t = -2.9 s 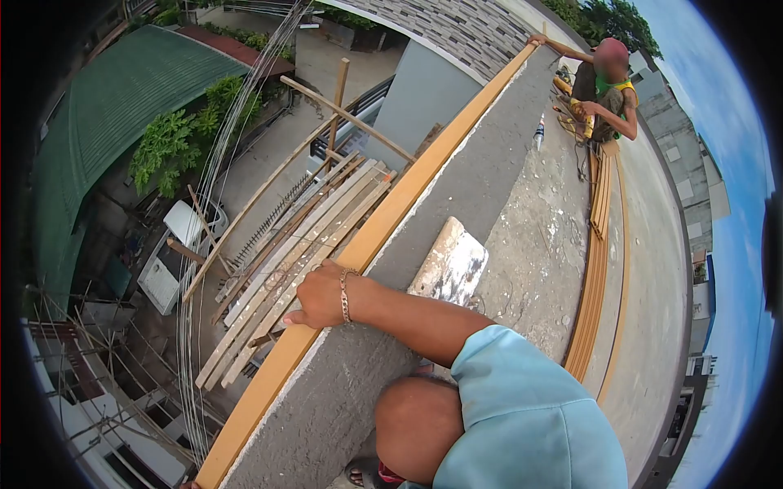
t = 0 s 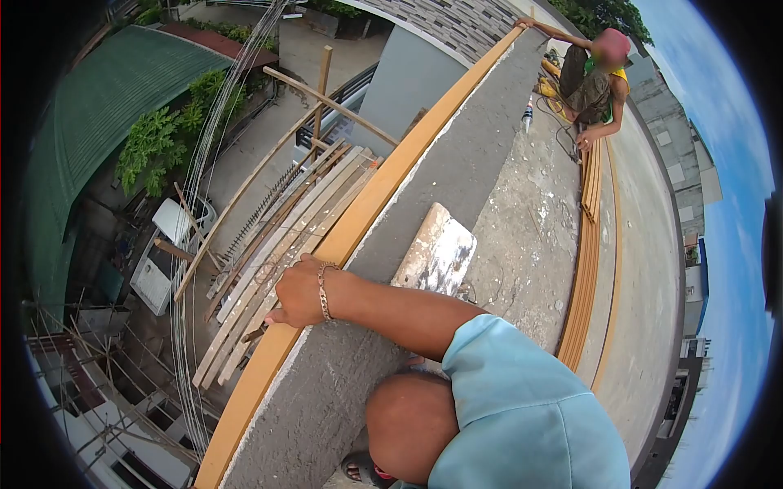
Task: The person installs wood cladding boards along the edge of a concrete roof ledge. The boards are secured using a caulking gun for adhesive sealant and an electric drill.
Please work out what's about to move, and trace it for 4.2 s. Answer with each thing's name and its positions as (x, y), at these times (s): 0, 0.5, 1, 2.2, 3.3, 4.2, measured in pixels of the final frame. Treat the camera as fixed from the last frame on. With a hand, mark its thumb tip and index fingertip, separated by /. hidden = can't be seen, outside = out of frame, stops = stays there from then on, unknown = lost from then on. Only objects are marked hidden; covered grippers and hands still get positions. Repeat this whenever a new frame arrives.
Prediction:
long tan wood cladding board: hidden (341, 242) hidden (342, 243) (343, 241) (286, 330)

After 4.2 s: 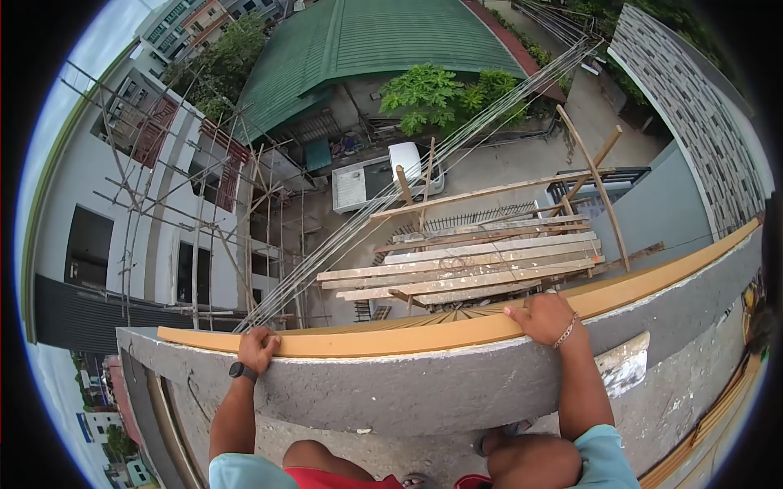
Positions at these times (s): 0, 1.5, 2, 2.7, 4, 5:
long tan wood cladding board: (502, 325) (469, 329) (436, 330) (444, 328) (455, 330) (441, 329)

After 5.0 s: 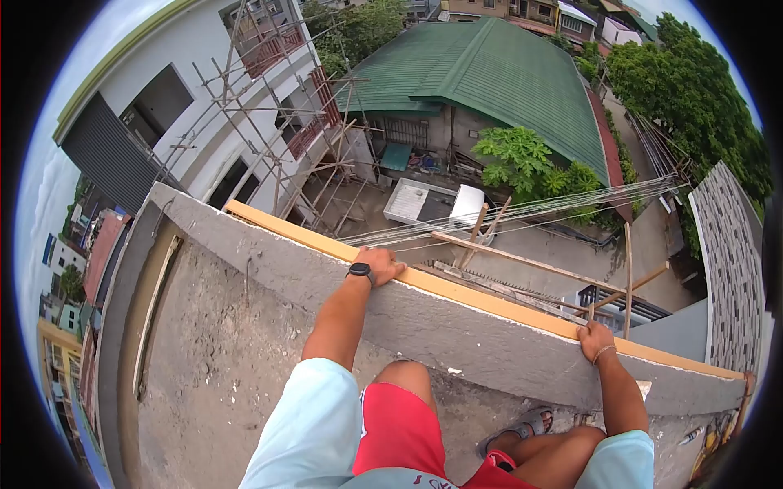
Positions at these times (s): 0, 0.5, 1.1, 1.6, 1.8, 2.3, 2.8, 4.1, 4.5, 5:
long tan wood cladding board: (536, 318) (535, 318) (535, 318) (534, 319) (533, 319) (533, 319) (533, 319) (561, 325) stops
left hand: (403, 266)/(390, 263) (403, 266)/(391, 262) (403, 266)/(391, 261) (403, 266)/(391, 261) (403, 265)/(391, 262) (403, 265)/(390, 263) (404, 265)/(391, 262) (404, 266)/(392, 263) (406, 268)/(392, 266) (474, 293)/(447, 287)

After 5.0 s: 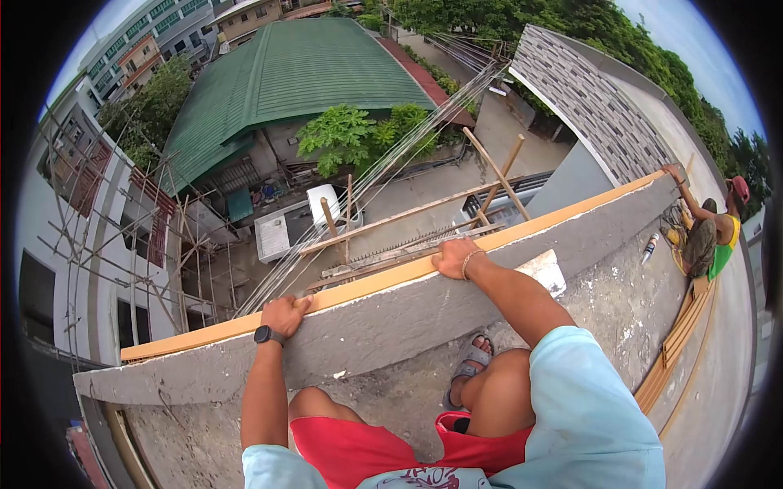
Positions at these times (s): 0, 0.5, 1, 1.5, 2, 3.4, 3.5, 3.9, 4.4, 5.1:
long tan wood cladding board: (416, 268) (418, 268) (419, 267) (388, 278) (416, 268) (408, 269) (412, 268) (396, 277) stops
right hand: (436, 258)/(446, 253) (438, 258)/(447, 256) (438, 260)/(444, 255) (379, 275)/(376, 262) outside outside outside outside outside/(430, 486) (605, 447)/(580, 477)

